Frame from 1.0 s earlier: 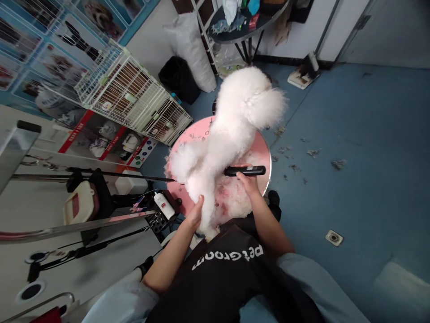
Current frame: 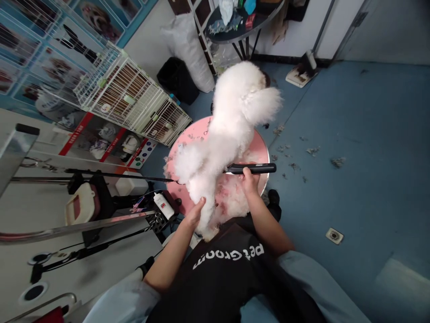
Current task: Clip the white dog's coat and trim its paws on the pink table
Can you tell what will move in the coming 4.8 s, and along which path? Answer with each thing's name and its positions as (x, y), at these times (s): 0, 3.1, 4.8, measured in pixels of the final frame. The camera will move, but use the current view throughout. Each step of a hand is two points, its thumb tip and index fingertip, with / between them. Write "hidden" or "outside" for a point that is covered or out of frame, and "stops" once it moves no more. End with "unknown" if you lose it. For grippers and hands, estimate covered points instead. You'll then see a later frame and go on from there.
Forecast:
black and silver hair clipper: (251, 169) (199, 221) (184, 210)
fluffy white dog: (223, 141) hidden (190, 163)
right hand: (239, 170)/(242, 167) (193, 234)/(198, 220) (179, 223)/(188, 210)

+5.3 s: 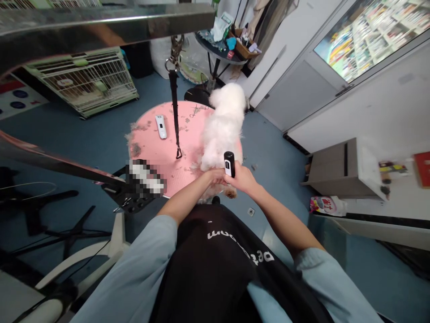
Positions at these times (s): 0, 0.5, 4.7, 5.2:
black and silver hair clipper: (229, 166) (233, 168) (229, 156) (213, 169)
left hand: (236, 176)/(235, 178) (230, 178)/(231, 177) (240, 180)/(241, 182) (245, 182)/(243, 178)
right hand: (226, 174)/(231, 167) (228, 175)/(233, 167) (229, 165)/(229, 157) (217, 176)/(217, 166)

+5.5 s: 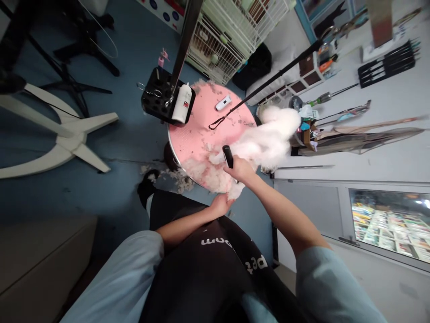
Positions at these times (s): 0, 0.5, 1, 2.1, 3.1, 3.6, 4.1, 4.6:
black and silver hair clipper: (229, 159) (244, 152) (246, 153) (244, 167) (235, 177) (254, 189) (294, 178) (294, 150)
fluffy white dog: (265, 141) (266, 139) (267, 138) (267, 140) (265, 141) (272, 142) (268, 145) (251, 144)
right hand: (227, 164)/(235, 160) (235, 159)/(242, 154) (234, 161)/(242, 158) (236, 166)/(239, 164) (232, 179)/(234, 174) (254, 195)/(247, 186) (294, 174)/(287, 174) (291, 150)/(290, 148)

